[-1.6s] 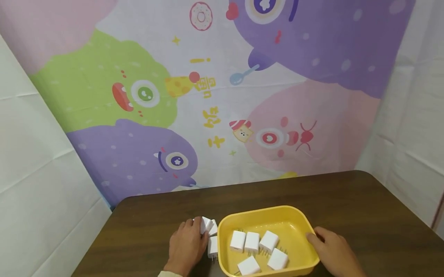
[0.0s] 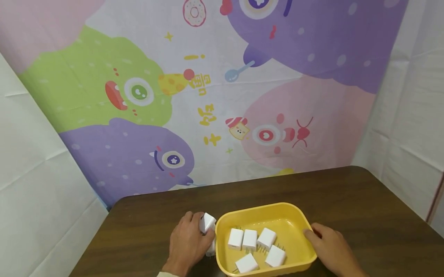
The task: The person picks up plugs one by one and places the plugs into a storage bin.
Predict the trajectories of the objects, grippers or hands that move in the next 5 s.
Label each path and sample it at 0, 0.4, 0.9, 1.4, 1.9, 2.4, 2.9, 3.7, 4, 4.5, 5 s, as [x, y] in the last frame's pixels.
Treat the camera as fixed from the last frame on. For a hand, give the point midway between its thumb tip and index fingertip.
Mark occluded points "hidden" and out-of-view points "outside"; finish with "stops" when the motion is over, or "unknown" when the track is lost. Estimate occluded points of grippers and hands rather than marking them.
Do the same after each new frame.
white plug: [207, 222] [211, 221] [218, 221] [226, 222] [238, 227] [250, 232] [262, 231] [278, 230] [280, 230] [288, 236] [287, 237]
left hand: [205, 217] [209, 216] [214, 217] [223, 218] [234, 222] [246, 226] [257, 229] [269, 231] [272, 229] [276, 228] [268, 225]

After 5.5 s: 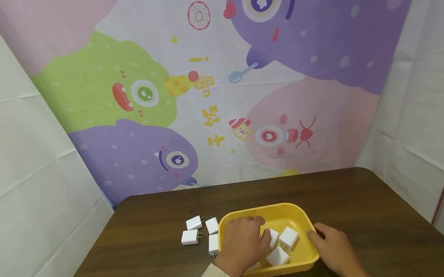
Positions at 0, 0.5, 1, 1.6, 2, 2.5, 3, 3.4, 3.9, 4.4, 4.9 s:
left hand: [261, 222] [251, 222] [232, 227] [217, 226] [212, 224] [209, 223] [208, 223] [210, 218] [215, 218] [215, 220] [211, 215]

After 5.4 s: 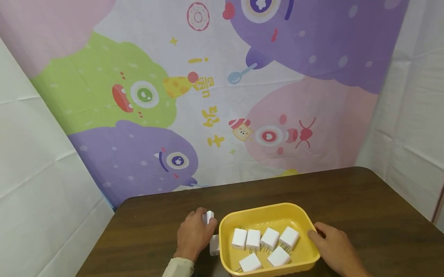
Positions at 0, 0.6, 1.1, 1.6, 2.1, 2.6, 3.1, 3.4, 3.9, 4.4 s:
white plug: [209, 217] [211, 216] [219, 218] [226, 221] [235, 223] [253, 232] [266, 238] [272, 234] [276, 231] [276, 232]
left hand: [208, 212] [209, 210] [217, 213] [224, 214] [233, 217] [250, 225] [262, 233] [264, 231] [267, 227] [267, 225]

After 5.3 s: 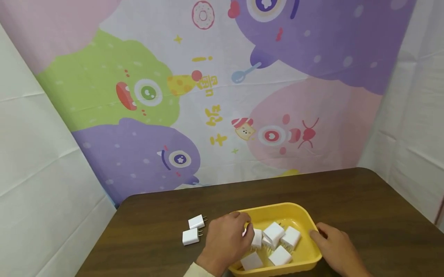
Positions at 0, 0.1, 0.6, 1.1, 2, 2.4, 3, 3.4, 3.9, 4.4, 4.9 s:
white plug: [191, 236] [191, 236] [191, 236] hidden hidden hidden [197, 237] [197, 236] [197, 237] [200, 237] [201, 235]
left hand: [246, 220] [243, 219] [227, 216] [217, 216] [208, 221] [202, 222] [193, 229] [193, 231] [195, 233] [199, 232] [201, 229]

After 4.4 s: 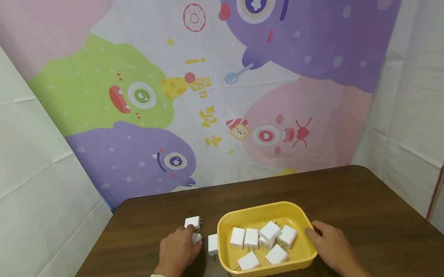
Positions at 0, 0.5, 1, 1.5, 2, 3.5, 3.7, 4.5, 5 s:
white plug: [196, 239] [197, 237] [200, 235] [201, 236] [207, 237] [239, 232] [244, 235] [255, 242] [258, 250]
left hand: [196, 233] [197, 231] [201, 229] [203, 228] [206, 228] [238, 223] [243, 225] [252, 235] [247, 230]

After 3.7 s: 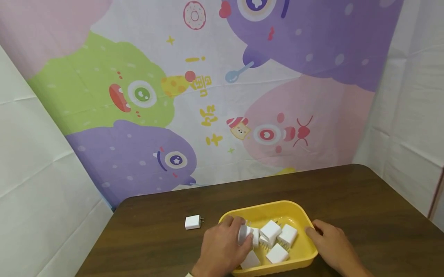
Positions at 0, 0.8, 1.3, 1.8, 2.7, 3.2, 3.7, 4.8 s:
white plug: [245, 234] [255, 242] [258, 249] stops
left hand: [244, 224] [252, 234] [247, 229] [235, 225] [207, 218] [202, 218] [199, 218] [196, 217]

